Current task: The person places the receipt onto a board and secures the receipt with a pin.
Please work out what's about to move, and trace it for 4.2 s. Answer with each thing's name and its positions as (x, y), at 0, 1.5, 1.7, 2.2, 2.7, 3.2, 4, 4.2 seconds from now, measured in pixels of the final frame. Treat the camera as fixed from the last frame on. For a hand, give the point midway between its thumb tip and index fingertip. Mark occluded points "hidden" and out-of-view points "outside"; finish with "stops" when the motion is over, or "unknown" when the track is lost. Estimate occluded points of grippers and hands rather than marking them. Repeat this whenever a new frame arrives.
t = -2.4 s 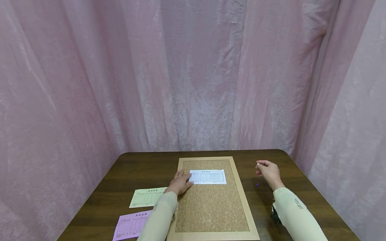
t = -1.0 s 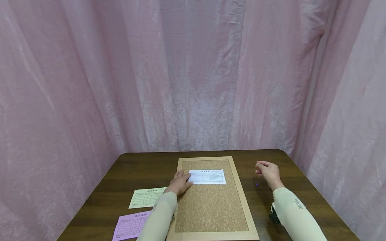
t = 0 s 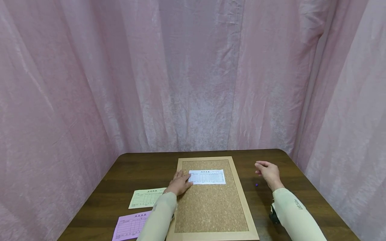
white push pin: hidden (254, 166) (254, 166) (253, 165) (251, 164) (247, 164) (238, 164) (236, 164)
right hand: (254, 163) (252, 164) (251, 165) (250, 165) (248, 164) (245, 163) (236, 163) (234, 163)

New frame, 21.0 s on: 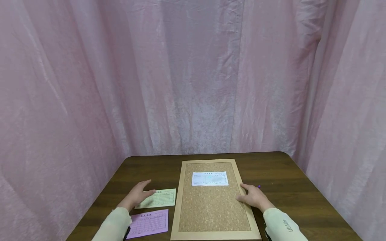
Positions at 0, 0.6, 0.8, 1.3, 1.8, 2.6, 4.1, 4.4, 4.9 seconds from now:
left hand: (152, 184) (146, 188) (144, 190) (142, 192) (142, 193) (142, 195) stops

